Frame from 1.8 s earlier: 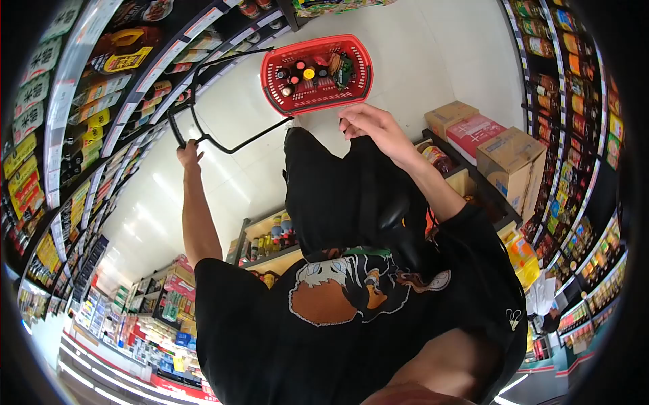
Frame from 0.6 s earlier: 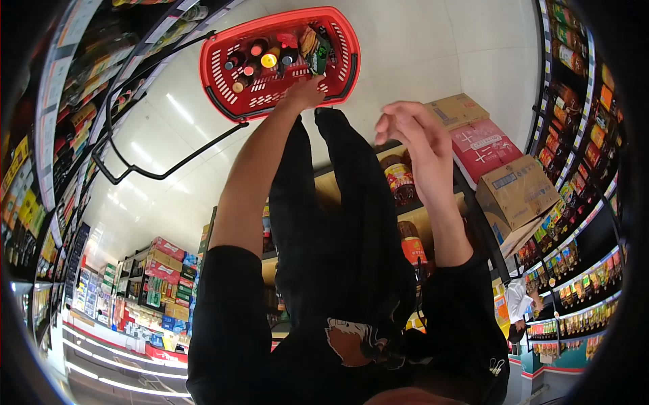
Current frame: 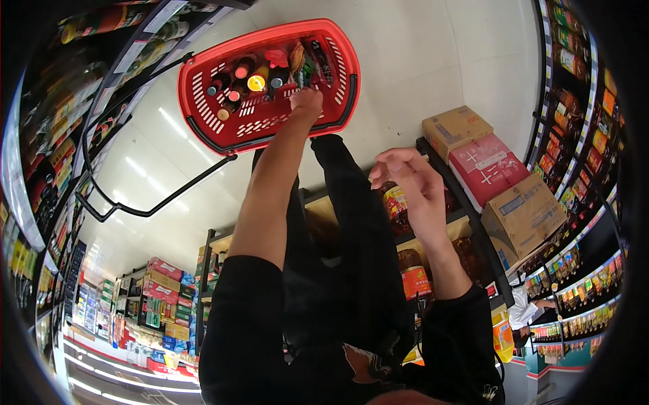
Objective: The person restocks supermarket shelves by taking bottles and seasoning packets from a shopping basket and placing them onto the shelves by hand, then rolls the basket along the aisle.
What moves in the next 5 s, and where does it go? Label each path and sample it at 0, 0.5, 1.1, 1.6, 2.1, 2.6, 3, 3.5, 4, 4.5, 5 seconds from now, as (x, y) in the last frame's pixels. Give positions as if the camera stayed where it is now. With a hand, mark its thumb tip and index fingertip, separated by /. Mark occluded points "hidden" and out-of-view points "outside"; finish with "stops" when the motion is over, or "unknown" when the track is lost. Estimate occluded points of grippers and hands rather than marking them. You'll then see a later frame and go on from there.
green duck soup seasoning packet: (302, 67) (304, 104) outside hidden hidden hidden hidden hidden hidden hidden hidden
right hand: (396, 161)/(379, 161) (339, 172)/(346, 149) outside unknown

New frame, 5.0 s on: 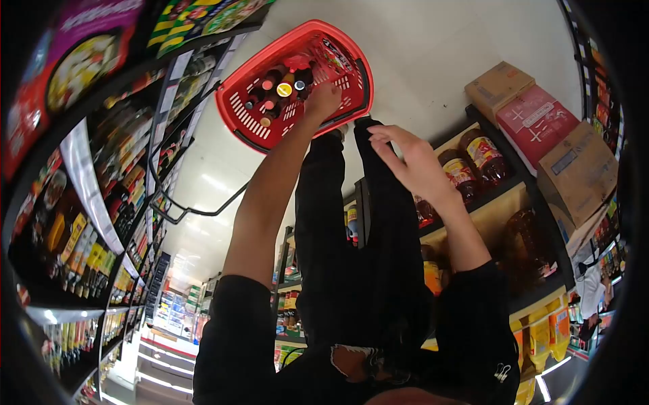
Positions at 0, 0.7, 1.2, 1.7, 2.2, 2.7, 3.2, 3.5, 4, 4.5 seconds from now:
red and purple pickled fish seasoning packet: hidden (329, 66) (324, 125) hidden hidden hidden hidden hidden hidden hidden
red crayfish seasoning packet: (333, 58) (337, 59) (317, 77) outside outside hidden hidden hidden hidden hidden
left hand: (338, 91)/(334, 95) (331, 68)/(334, 78) (324, 155)/(333, 162) outside outside unknown
right hand: (379, 145)/(377, 132) (397, 142)/(396, 129) (367, 166)/(379, 119) (333, 396)/(326, 384) outside unknown

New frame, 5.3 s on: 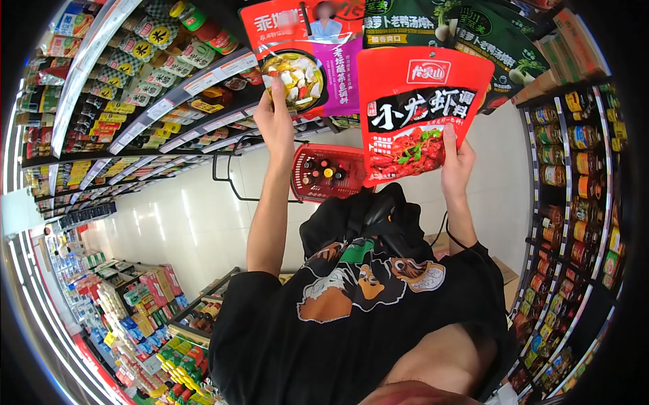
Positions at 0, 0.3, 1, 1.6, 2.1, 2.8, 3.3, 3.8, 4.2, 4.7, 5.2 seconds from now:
red and purple pickled fish seasoning packet: (306, 59) (303, 60) (306, 61) (304, 58) (305, 56) (308, 82) stops
red crayfish seasoning packet: (421, 111) (414, 78) (402, 56) (404, 51) (404, 56) (397, 57) stops
left hand: (277, 82)/(289, 82) (291, 84)/(291, 85) (295, 95)/(259, 86) (345, 90)/(338, 64) (347, 85)/(340, 58) (324, 63)/(320, 34) (310, 195)/(311, 192) (334, 196)/(331, 192) (338, 186)/(335, 184) (335, 193)/(333, 188) (326, 205)/(325, 197)
right hand: (450, 129)/(437, 131) (450, 100)/(436, 104) (444, 65)/(432, 69) (435, 66)/(444, 59) (402, 68)/(411, 37) (380, 46)/(385, 14) (361, 161)/(355, 152) (334, 187)/(331, 188) (341, 189)/(339, 190) (335, 195)/(334, 196) (348, 210)/(348, 206)

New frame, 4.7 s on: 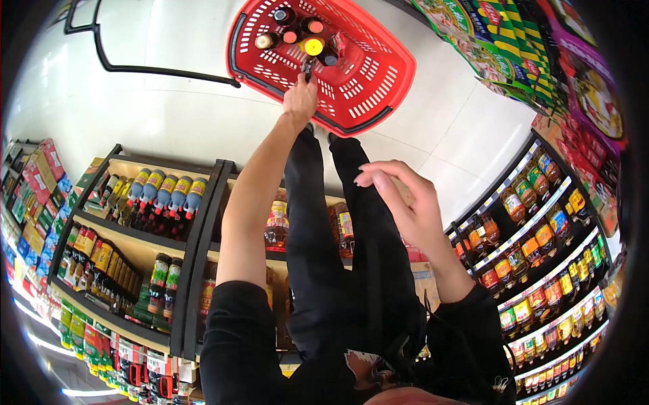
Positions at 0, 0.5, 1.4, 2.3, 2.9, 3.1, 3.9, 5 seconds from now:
black pepper sauce pouch: (308, 69) (337, 141) hidden hidden hidden hidden hidden hidden
left hand: (313, 92)/(311, 80) (326, 168)/(334, 149) unknown
right hand: (378, 178)/(368, 171) (372, 204)/(370, 186) unknown

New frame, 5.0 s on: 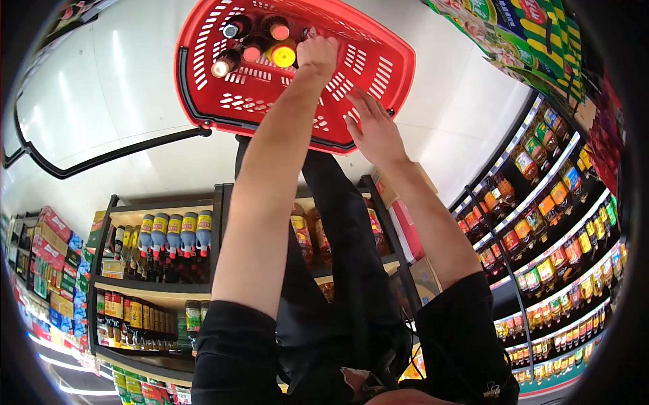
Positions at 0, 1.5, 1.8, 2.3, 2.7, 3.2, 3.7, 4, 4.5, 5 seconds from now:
right hand: (348, 116)/(352, 93) outside unknown

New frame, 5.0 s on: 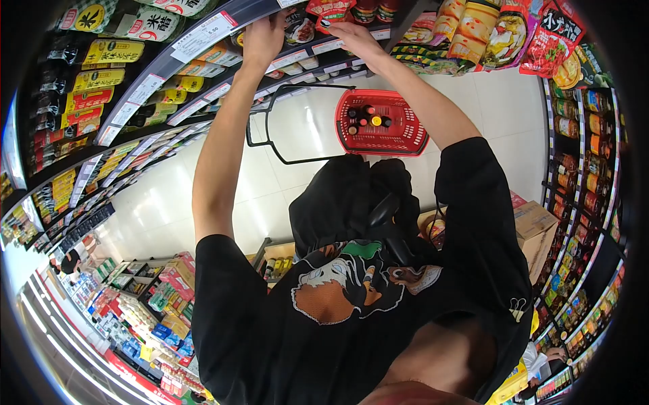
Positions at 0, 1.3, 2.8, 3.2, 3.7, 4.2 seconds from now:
red rolling shopping basket: (381, 123) (382, 124) (378, 137) (364, 144) (331, 158) (293, 161)
left hand: (284, 12)/(280, 7) (258, 134)/(242, 137) (297, 191)/(307, 192) (268, 195)/(273, 198) (222, 197)/(228, 196) (178, 197)/(187, 190)
right hand: (329, 27)/(328, 25) (395, 160)/(383, 162) (299, 199)/(296, 191) (268, 201)/(268, 195) (225, 199)/(227, 192) (183, 189)/(188, 188)

